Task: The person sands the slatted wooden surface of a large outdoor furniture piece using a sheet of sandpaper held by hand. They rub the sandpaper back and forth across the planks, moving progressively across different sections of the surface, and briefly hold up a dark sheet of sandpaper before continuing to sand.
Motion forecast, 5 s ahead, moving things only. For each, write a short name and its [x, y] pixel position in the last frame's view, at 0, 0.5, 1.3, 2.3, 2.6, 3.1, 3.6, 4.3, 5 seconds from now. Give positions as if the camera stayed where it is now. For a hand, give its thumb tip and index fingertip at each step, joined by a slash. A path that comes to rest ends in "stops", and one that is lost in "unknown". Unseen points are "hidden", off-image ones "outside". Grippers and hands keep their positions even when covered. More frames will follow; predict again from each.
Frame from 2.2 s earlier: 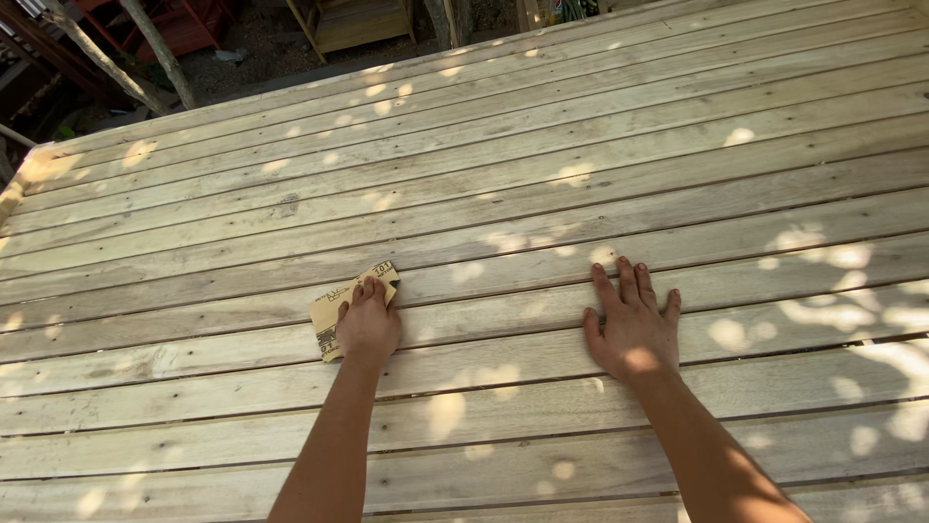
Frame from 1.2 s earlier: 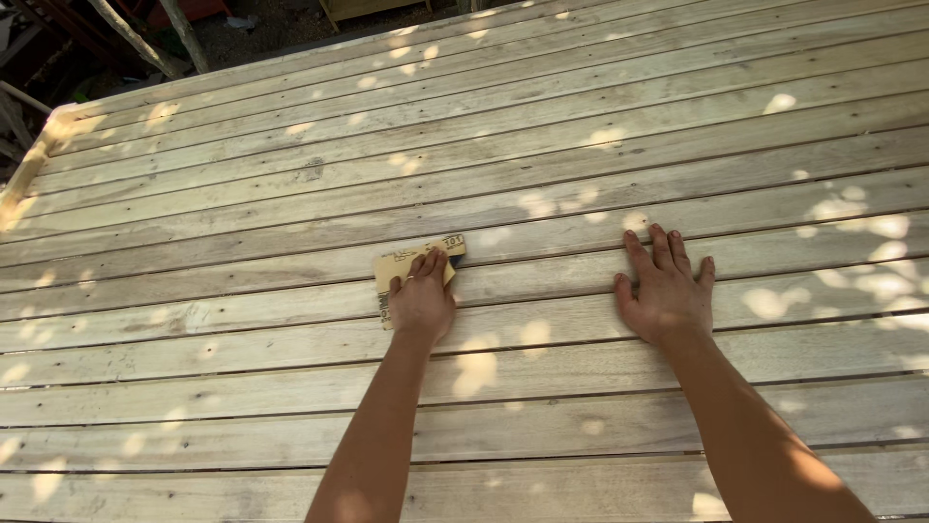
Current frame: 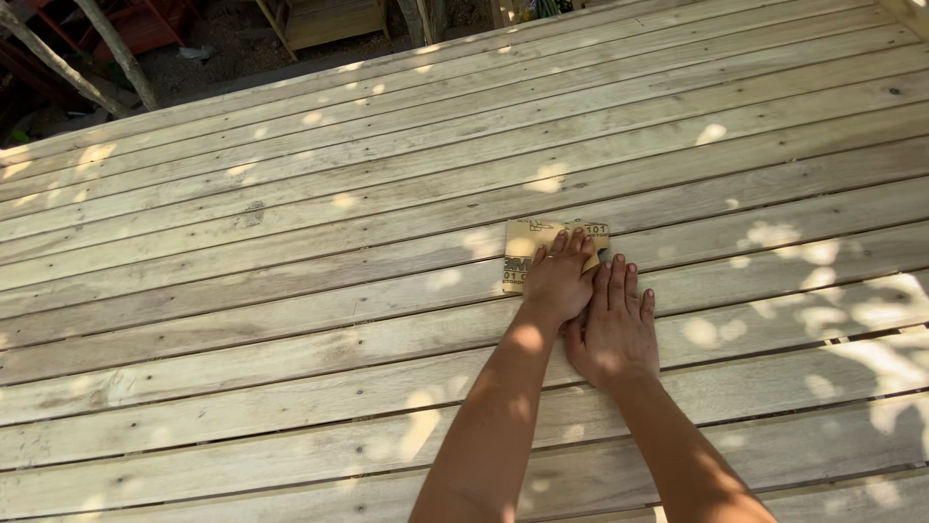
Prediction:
folded sandpaper sheet: [553, 257] [301, 301] [272, 300] [245, 383] [509, 283] [417, 319] [410, 350] [395, 364] [409, 350]
left hand: [584, 270]/[581, 241] [352, 276]/[336, 254] [320, 274]/[305, 252] [296, 352]/[275, 328] [550, 301]/[540, 258] [459, 319]/[441, 284] [453, 354]/[437, 315] [421, 372]/[409, 330] [446, 353]/[433, 316]
right hand: [576, 315]/[614, 261] [567, 315]/[600, 268] [566, 316]/[596, 268] [565, 311]/[595, 265] [596, 286]/[615, 245] [626, 338]/[645, 291] [607, 330]/[628, 283] [552, 340]/[570, 292] [552, 342]/[569, 294]

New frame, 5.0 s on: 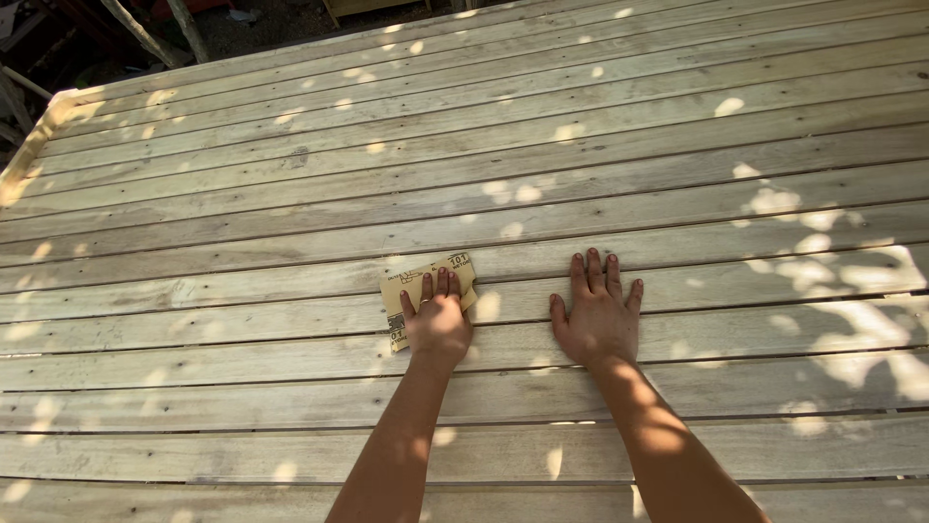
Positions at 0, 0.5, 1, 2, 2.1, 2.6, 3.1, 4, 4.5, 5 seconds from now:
folded sandpaper sheet: [427, 298] [488, 288] [492, 283] [450, 259] [441, 259] [471, 260] [545, 250] [564, 347] [760, 283] [560, 298]
left hand: [461, 304]/[451, 270] [508, 306]/[504, 271] [525, 299]/[517, 262] [477, 275]/[485, 239] [470, 274]/[473, 242] [496, 279]/[502, 245] [581, 268]/[574, 232] [545, 315]/[550, 321] [430, 321]/[431, 318] [284, 395]/[254, 371]
right hand: [559, 298]/[580, 257] [561, 297]/[582, 256] [559, 303]/[583, 258] [564, 301]/[586, 260] [563, 302]/[585, 261] [563, 299]/[585, 259] [592, 291]/[608, 244] [578, 347]/[584, 290] [725, 322]/[723, 283] [505, 304]/[527, 262]

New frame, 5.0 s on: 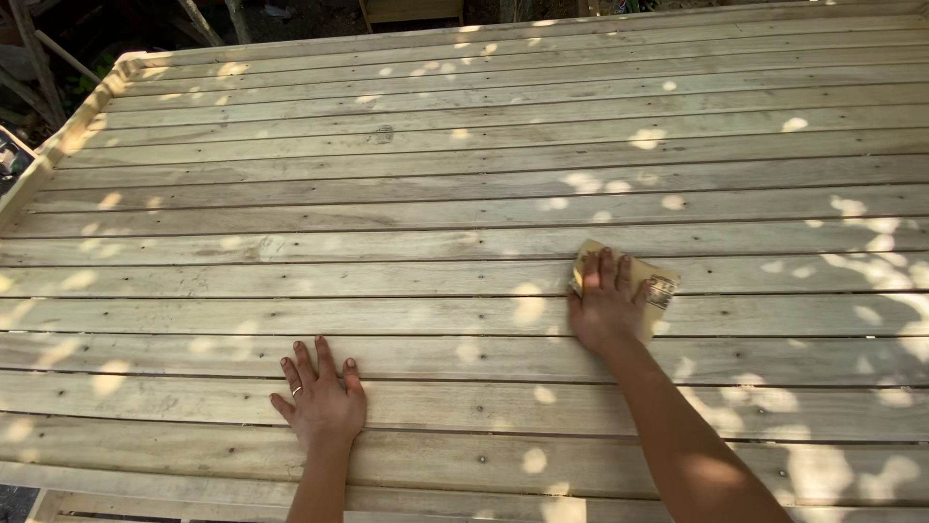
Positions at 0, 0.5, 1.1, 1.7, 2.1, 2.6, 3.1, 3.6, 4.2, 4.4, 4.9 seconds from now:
folded sandpaper sheet: [626, 286] [614, 292] [394, 319] [777, 269] [364, 275] [752, 348] [456, 235] [576, 241] [573, 273] [571, 250] [574, 262]
left hand: [348, 362]/[316, 337] [328, 366]/[301, 342] [322, 374]/[300, 346] [330, 371]/[296, 349] [355, 369]/[320, 345] [371, 274]/[347, 248] [391, 279]/[375, 251] stops
right hand: [572, 289]/[593, 251] [577, 302]/[574, 268] [373, 353]/[366, 307] [704, 248]/[722, 219] [344, 303]/[334, 272] [690, 317]/[718, 287] [433, 244]/[437, 213] [536, 250]/[549, 222] [531, 262]/[546, 232] stops

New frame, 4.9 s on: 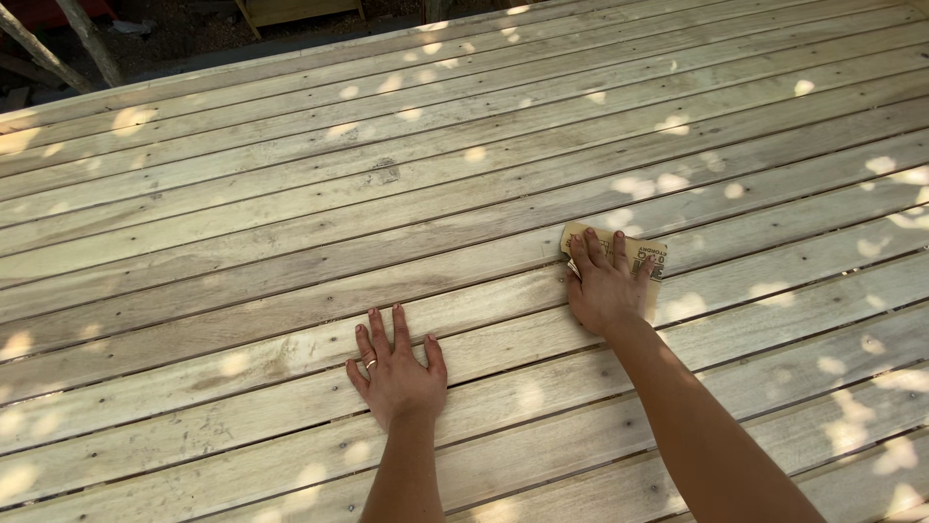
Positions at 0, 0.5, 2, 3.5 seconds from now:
folded sandpaper sheet: [617, 266] [620, 270] [658, 255] [533, 251]
left hand: [429, 340]/[397, 308] [427, 340]/[395, 308] [330, 373]/[288, 348] [322, 378]/[282, 356]
right hand: [573, 271]/[576, 236] [580, 274]/[582, 240] [592, 252]/[607, 215] [504, 273]/[497, 236]

